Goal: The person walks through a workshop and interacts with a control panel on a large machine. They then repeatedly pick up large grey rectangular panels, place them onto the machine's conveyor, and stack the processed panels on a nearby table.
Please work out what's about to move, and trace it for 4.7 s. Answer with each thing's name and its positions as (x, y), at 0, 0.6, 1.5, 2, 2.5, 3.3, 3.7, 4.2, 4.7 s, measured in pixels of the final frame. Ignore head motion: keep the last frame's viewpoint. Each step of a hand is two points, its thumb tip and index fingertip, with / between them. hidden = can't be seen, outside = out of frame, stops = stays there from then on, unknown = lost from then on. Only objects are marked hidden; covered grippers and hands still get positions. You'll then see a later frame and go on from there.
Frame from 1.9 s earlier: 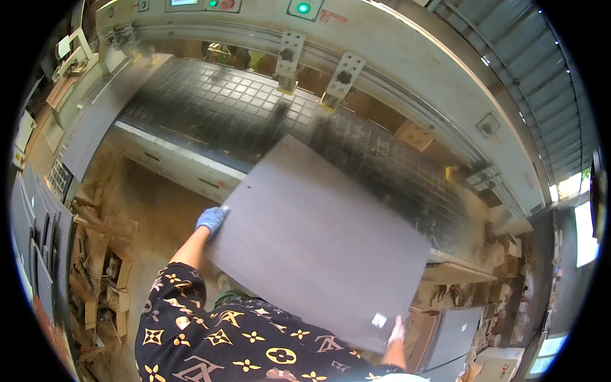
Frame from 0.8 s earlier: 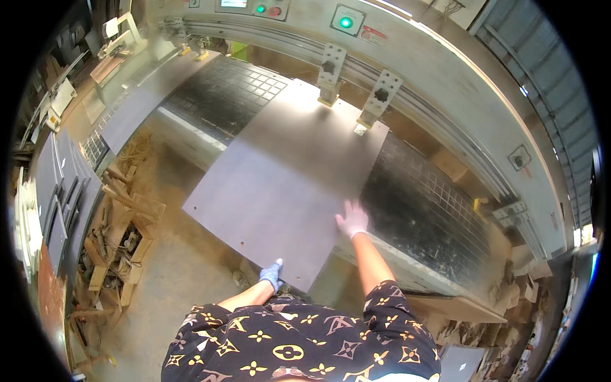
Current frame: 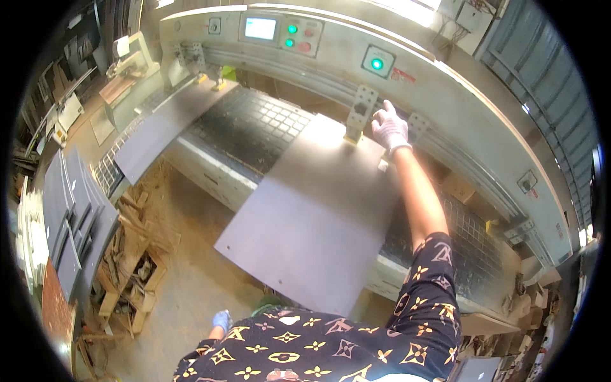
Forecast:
long grey panel: (167, 124) (167, 124) (167, 124) (167, 124) (167, 124) (161, 149) (169, 135) (170, 136) (171, 154)
left hand: (225, 309)/(228, 312) (209, 288)/(210, 290) (182, 313)/(178, 311) (89, 269)/(79, 262) (83, 259)/(73, 254) (86, 257)/(77, 252) (85, 257)/(75, 251) (88, 267)/(78, 257) (114, 226)/(107, 213)
right hand: (377, 121)/(378, 117) (347, 100)/(351, 91) (223, 286)/(221, 284) (191, 273)/(192, 270) (160, 216)/(164, 218) (161, 174)/(161, 179) (155, 180)/(157, 186) (154, 183)/(155, 186) (182, 210)/(185, 211)

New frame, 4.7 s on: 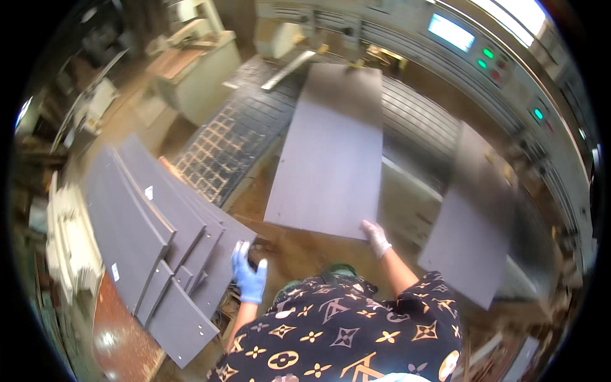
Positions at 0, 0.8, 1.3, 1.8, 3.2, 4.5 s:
long grey panel: (329, 148) (457, 378) hidden hidden hidden hidden
short grey panel: (124, 224) (124, 224) (124, 224) (124, 224) (124, 224) (162, 248)
left hand: (262, 263)/(245, 246) (407, 313)/(404, 315) outside outside (281, 350)/(267, 347) (194, 322)/(179, 324)
right hand: (360, 224)/(360, 223) outside outside outside (423, 336)/(422, 334) (226, 226)/(224, 226)

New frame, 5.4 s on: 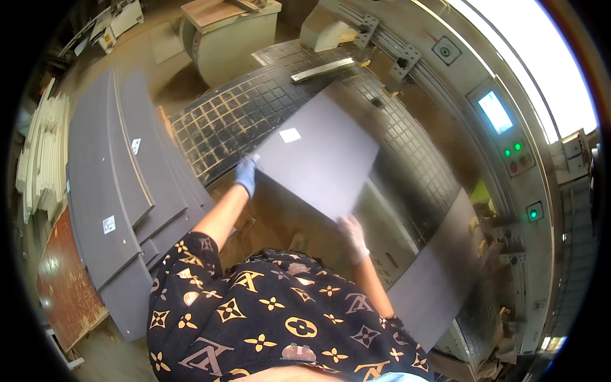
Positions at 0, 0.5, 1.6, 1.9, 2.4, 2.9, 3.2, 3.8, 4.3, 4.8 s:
wide grey panel: (441, 272) (441, 272) (441, 272) (441, 272) (441, 272) (460, 298) (442, 335) outside outside hidden
short grey panel: (320, 153) (323, 109) (373, 99) stops
left hand: (257, 156)/(255, 156) (282, 145)/(279, 151) (434, 70)/(438, 54) (436, 59)/(437, 44) (407, 155)/(411, 143) (408, 233)/(412, 226) (432, 273)/(427, 280) outside outside outside
right hand: (342, 218)/(339, 214) (361, 200)/(355, 198) (376, 229)/(371, 230) (357, 266)/(355, 265) (392, 317)/(389, 318) (413, 325)/(408, 321) outside/(387, 377) outside outside unknown

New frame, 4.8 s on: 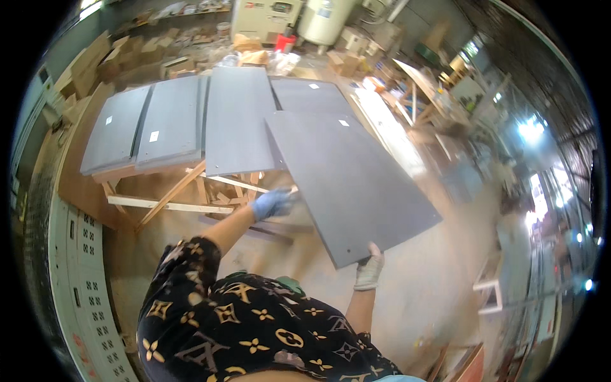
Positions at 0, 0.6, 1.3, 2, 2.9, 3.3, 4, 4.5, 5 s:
left hand: (289, 194)/(293, 192) (278, 363)/(277, 367) outside unknown
right hand: (374, 242)/(373, 236) (302, 208)/(302, 216) (216, 381)/(215, 377) outside unknown

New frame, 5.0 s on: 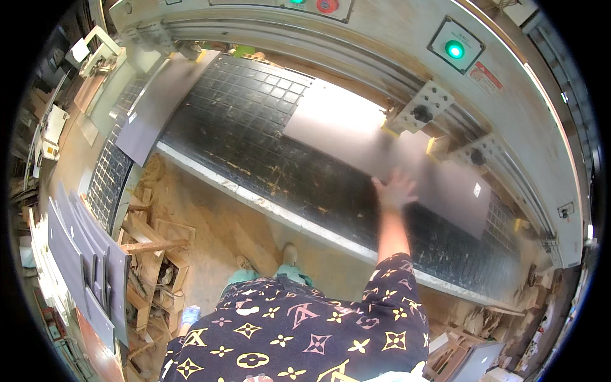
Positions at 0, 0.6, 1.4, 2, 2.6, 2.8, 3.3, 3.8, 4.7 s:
short grey panel: (160, 107) (160, 107) (160, 107) (166, 132) (198, 206) (252, 310) outside outside hidden
long narrow grey panel: (391, 158) (372, 158) stops
left hand: (201, 308)/(198, 310) (218, 274)/(217, 271) (181, 208)/(180, 206) (201, 187)/(207, 190) (182, 193)/(188, 191) (233, 299)/(239, 299) (334, 380)/(342, 373) outside (283, 349)/(278, 340)
right hand: (377, 181)/(400, 168) (443, 68)/(447, 61) (302, 210)/(302, 202) (223, 229)/(231, 228) (269, 244)/(282, 235) (389, 367)/(387, 348) outside outside outside

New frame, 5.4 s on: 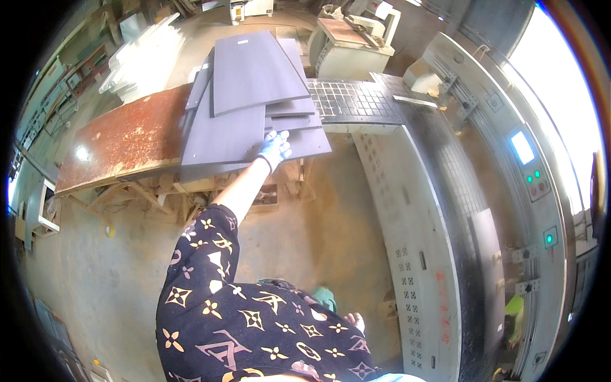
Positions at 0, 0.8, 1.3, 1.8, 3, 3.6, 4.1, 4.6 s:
large grey panel: (253, 72) (268, 52) (315, 43) (347, 40) (418, 119) (418, 119) (423, 121) (425, 124)
left hand: (279, 133)/(279, 131) (296, 88)/(300, 94) (280, 102)/(278, 99) (281, 44)/(283, 59) (393, 140)/(388, 132) (369, 139)/(359, 141) (369, 132)/(363, 137) (344, 141)/(341, 142)
right hand: (359, 314)/(355, 313) (410, 189)/(404, 190) (377, 93)/(372, 92) (431, 104)/(428, 88) (445, 165)/(452, 168) (439, 146)/(449, 147) (451, 142)/(459, 144) (502, 116)/(508, 112)

